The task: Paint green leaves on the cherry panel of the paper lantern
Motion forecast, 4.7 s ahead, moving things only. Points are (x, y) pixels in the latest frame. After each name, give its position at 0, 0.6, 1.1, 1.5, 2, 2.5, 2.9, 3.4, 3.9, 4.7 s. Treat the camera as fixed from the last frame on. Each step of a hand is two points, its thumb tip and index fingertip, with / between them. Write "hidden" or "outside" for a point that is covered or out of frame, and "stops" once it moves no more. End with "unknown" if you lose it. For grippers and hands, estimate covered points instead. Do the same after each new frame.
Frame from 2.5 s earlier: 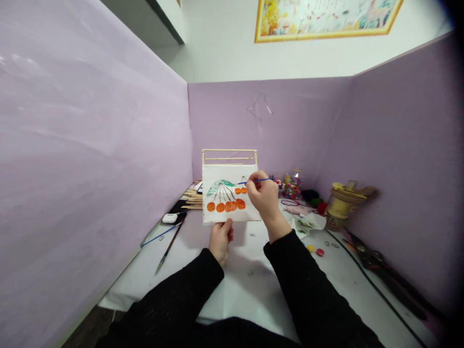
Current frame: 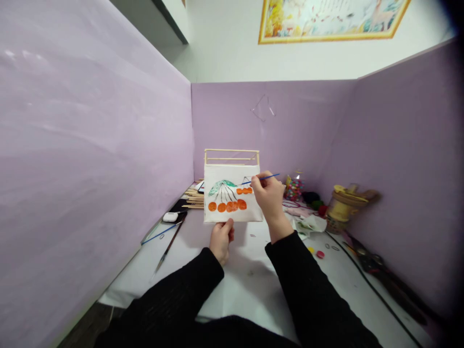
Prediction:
thin blue paintbrush: (259, 180) (256, 180) (253, 181) (254, 181) (252, 181) (252, 181) (249, 182) (250, 182) (247, 184) (295, 174)
right hand: (255, 178)/(254, 182) (251, 178)/(252, 184) (250, 178)/(251, 184) (250, 179)/(250, 184) (247, 179)/(247, 184) (246, 179)/(246, 184) (244, 180)/(244, 184) (244, 180)/(244, 184) (240, 181)/(241, 185) (289, 170)/(286, 174)

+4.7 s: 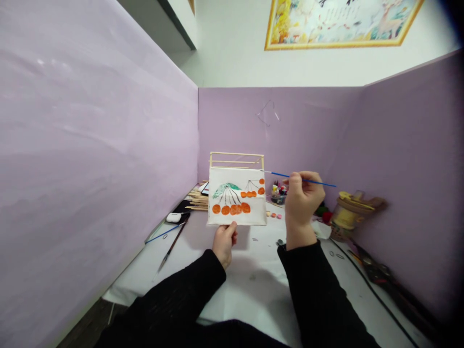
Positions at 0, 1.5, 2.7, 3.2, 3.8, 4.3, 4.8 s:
paper lantern with painted fruit: (237, 191) (249, 197) (247, 183) (217, 189) (224, 198) (229, 200) (250, 194)
thin blue paintbrush: (300, 179) hidden (304, 175) (289, 171) hidden hidden (306, 174)
left hand: (238, 221)/(233, 229) (255, 239)/(253, 244) unknown
right hand: (294, 174)/(290, 178) (295, 176)/(292, 178) (301, 179)/(306, 176) (284, 173)/(278, 171) (271, 182)/(270, 186) (269, 190)/(273, 189) (294, 177)/(298, 173)

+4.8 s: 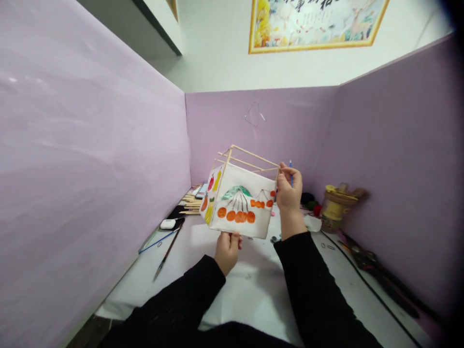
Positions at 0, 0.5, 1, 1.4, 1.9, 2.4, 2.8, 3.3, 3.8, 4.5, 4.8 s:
paper lantern with painted fruit: (240, 195) (223, 191) (221, 190) (222, 187) (222, 188) (223, 187) (222, 188) (222, 188) (222, 187) (225, 191) (229, 195)
thin blue paintbrush: (291, 172) (280, 174) (324, 178) (301, 216) (294, 223) (291, 223) (292, 224) (292, 224) (290, 223) (323, 203) (277, 177)
left hand: (238, 232)/(239, 240) (223, 218)/(223, 224) (225, 218)/(222, 223) (226, 216)/(225, 222) (231, 217)/(227, 223) (231, 218)/(228, 224) (232, 218)/(228, 224) (231, 218)/(228, 224) (232, 218)/(228, 225) (234, 222)/(233, 230) (239, 225)/(240, 235)
right hand: (280, 176)/(284, 172) (272, 181)/(275, 179) (323, 178)/(313, 172) (300, 214)/(299, 218) (288, 225)/(290, 230) (284, 227)/(287, 233) (286, 227)/(285, 230) (286, 226)/(287, 231) (284, 227)/(289, 234) (315, 197)/(314, 204) (272, 176)/(275, 179)

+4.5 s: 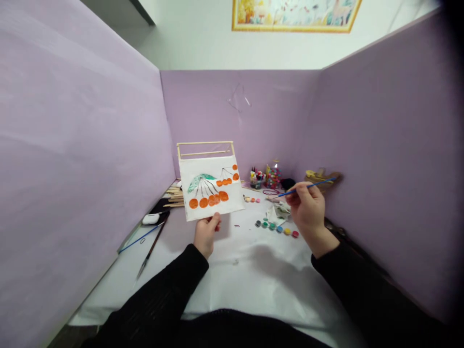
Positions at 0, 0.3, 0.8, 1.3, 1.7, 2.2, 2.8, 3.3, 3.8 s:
thin blue paintbrush: (304, 188) (262, 163) (227, 188) (221, 190) (218, 192) (222, 193) (216, 199) (216, 197) (225, 190)
left hand: (220, 213)/(219, 220) (225, 216)/(226, 225) (227, 217)/(228, 228) stops
right hand: (298, 182)/(296, 189) (256, 162)/(260, 165) (221, 187)/(218, 190) (216, 190)/(213, 193) (214, 191)/(211, 194) (219, 192)/(214, 193) (214, 198)/(209, 199) (215, 195)/(210, 198) (221, 189)/(216, 192)

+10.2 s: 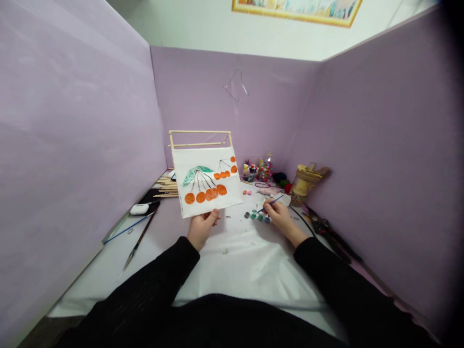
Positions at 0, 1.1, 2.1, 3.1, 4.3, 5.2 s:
thin blue paintbrush: (270, 204) (220, 178) (212, 178) (214, 178) (225, 170) (212, 177)
right hand: (265, 204)/(265, 207) (214, 177)/(209, 178) (208, 179)/(202, 178) (209, 177)/(205, 180) (218, 170)/(214, 167) (203, 177)/(205, 181)

